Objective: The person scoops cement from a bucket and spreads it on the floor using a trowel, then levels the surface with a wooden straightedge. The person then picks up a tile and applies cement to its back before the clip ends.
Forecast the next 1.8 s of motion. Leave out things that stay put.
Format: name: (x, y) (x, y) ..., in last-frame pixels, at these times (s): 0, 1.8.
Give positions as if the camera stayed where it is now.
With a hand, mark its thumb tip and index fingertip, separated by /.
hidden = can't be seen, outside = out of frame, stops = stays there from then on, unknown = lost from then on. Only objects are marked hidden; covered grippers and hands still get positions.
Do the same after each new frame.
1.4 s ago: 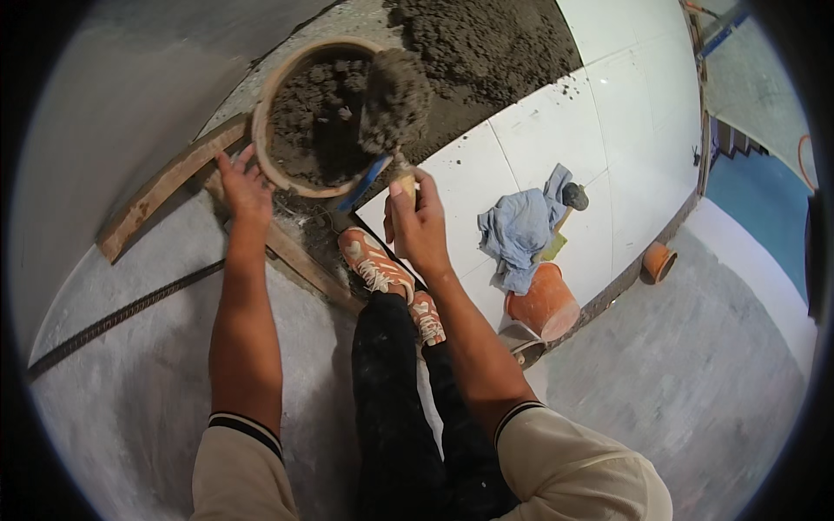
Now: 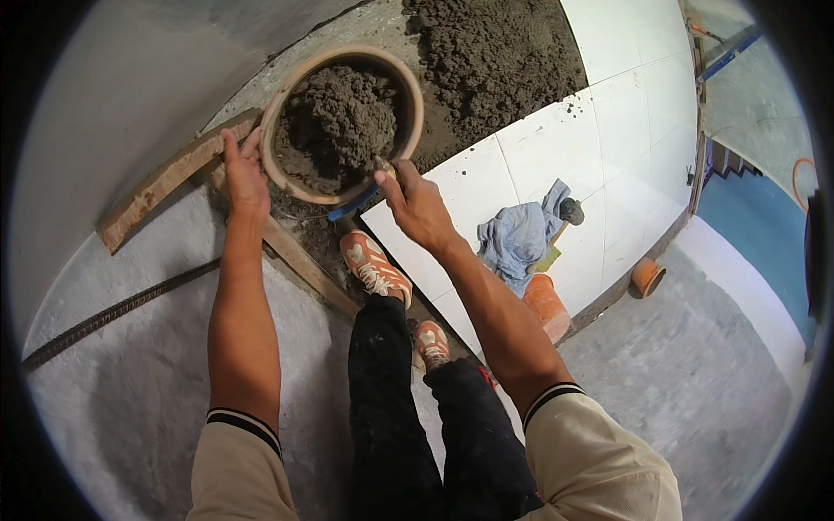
metal trowel with wooden handle: (361, 143) (549, 98)
right hand: (381, 175)/(393, 171) (554, 125)/(559, 122)

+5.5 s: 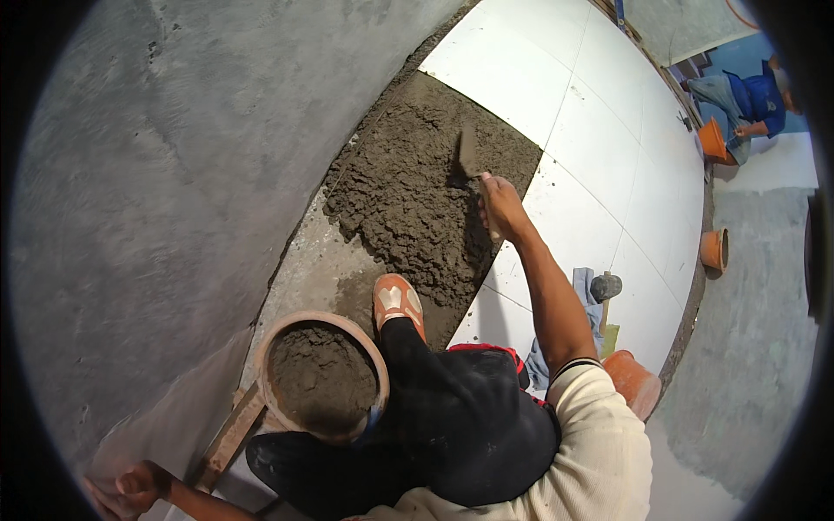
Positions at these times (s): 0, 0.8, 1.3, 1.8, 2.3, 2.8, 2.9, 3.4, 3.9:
metal trowel with wooden handle: (472, 162) (451, 108) (510, 150) (481, 181) (389, 164) (393, 212) (419, 202) (479, 239) (481, 252)
right hand: (487, 175)/(483, 192) (462, 131)/(468, 133) (506, 171)/(514, 170) (491, 195)/(493, 203) (411, 178)/(423, 174) (429, 220)/(434, 209) (449, 228)/(453, 213) (509, 254)/(511, 250) (505, 268)/(504, 265)

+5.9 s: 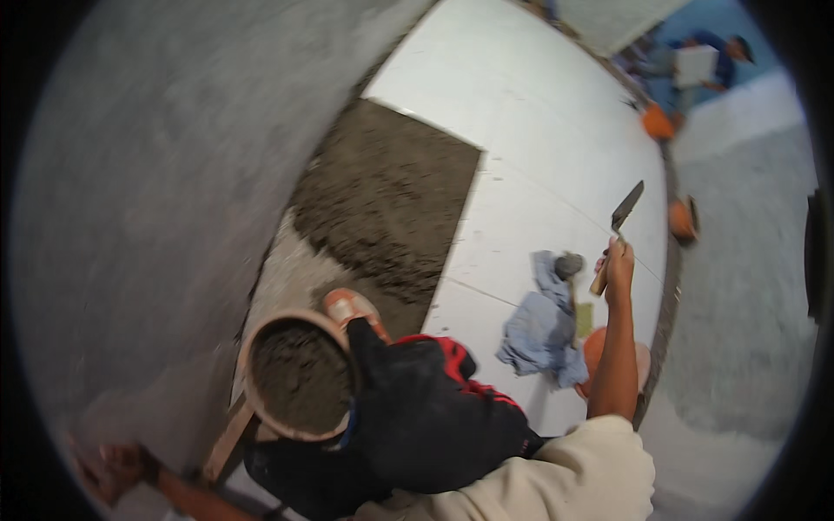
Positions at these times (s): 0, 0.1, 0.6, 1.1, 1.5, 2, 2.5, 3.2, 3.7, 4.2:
metal trowel with wooden handle: (622, 219) (522, 212) (406, 192) (411, 229) (405, 251) (437, 292) (444, 253) (440, 298) (482, 210) (448, 269)
left hand: (101, 451)/(82, 443) (96, 450)/(76, 442) (110, 467)/(86, 455) (102, 461)/(92, 457) (100, 462)/(85, 454) (100, 455)/(84, 450) (100, 460)/(74, 442) (98, 458)/(77, 444) (97, 455)/(93, 456) unknown
right hand: (611, 235)/(609, 245) (524, 241)/(528, 243) (415, 205)/(428, 209) (420, 256)/(428, 259) (419, 274)/(433, 268) (454, 314)/(464, 308) (458, 261)/(470, 260) (463, 320)/(467, 311) (502, 228)/(505, 219) (462, 290)/(462, 301)

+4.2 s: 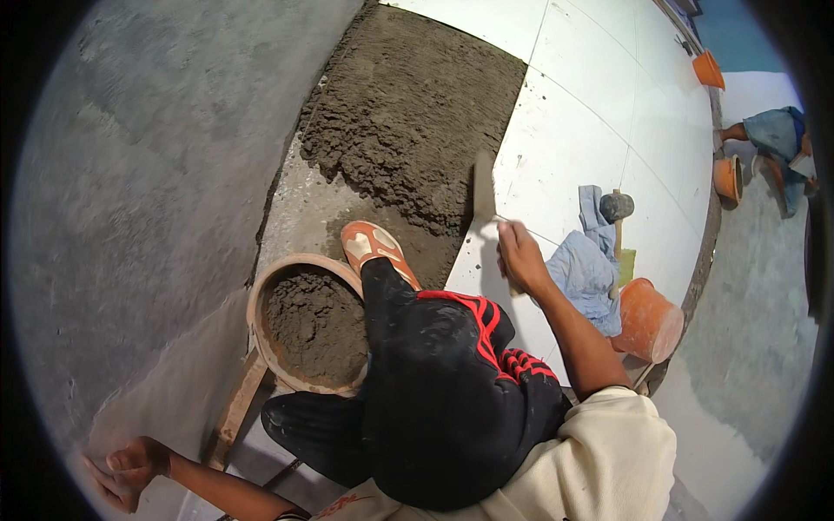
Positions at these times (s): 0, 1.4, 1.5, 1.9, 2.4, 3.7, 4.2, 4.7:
metal trowel with wooden handle: (486, 199) (384, 156) (385, 158) (388, 180) (444, 134) (350, 308) (344, 315) (327, 305)
left hand: (109, 461)/(88, 455) (117, 461)/(111, 455) (117, 455)/(112, 449) (114, 463)/(98, 457) (116, 461)/(109, 457) unknown
right hand: (501, 226)/(499, 236) (388, 182)/(404, 190) (388, 186)/(406, 192) (407, 195)/(422, 188) (454, 153)/(464, 151) (351, 306)/(362, 280) (346, 315)/(353, 289) (350, 303)/(351, 276)

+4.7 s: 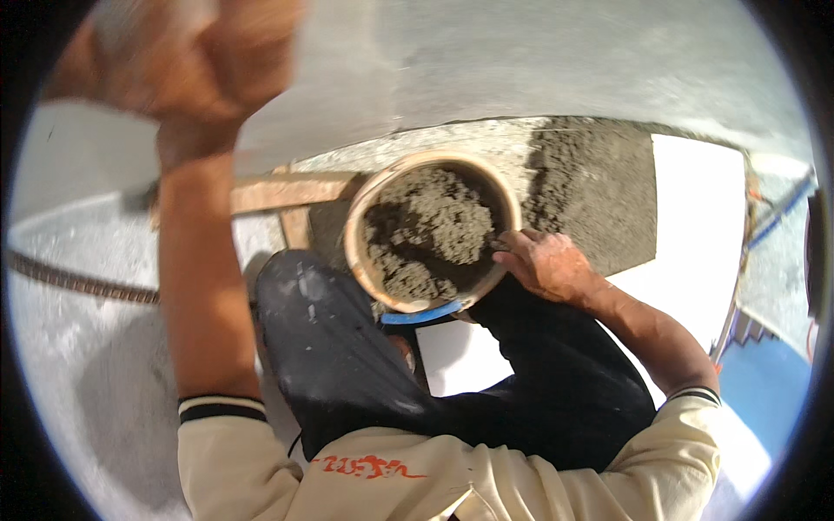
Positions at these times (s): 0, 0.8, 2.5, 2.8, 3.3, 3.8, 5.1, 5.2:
metal trowel with wooden handle: (469, 234) (558, 199) (449, 242) (499, 229) (547, 180) (577, 168) (597, 196) (592, 184)
right hand: (502, 258)/(510, 241) (587, 215)/(576, 229) (471, 256)/(478, 242) (532, 262)/(532, 254) (568, 196)/(555, 208) (585, 199)/(591, 203) (592, 218)/(594, 226) (592, 213)/(595, 220)

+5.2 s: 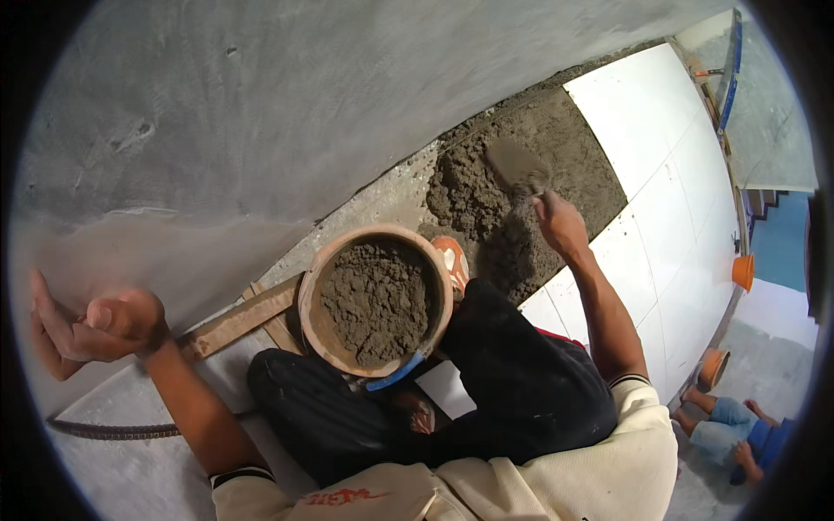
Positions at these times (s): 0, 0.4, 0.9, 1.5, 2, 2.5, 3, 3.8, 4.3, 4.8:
metal trowel with wooden handle: (523, 172) (543, 175) (404, 279) (384, 300) (503, 228) (524, 182) (531, 137) (473, 193) (499, 151) (543, 116)
left hand: (96, 304)/(51, 275) (101, 286)/(58, 283) (117, 241)/(51, 230) (106, 266)/(52, 234) (97, 286)/(52, 257) (99, 288)/(58, 267) (94, 300)/(59, 269) (91, 299)/(50, 271) (97, 302)/(53, 277) (102, 305)/(54, 265)
right hand: (534, 201)/(543, 204) (557, 191)/(566, 199) (430, 269)/(427, 257) (411, 302)/(427, 292) (518, 237)/(523, 257) (550, 209)/(559, 210) (552, 154)/(559, 159) (494, 202)/(499, 208) (521, 165)/(530, 171) (563, 148)/(562, 138)

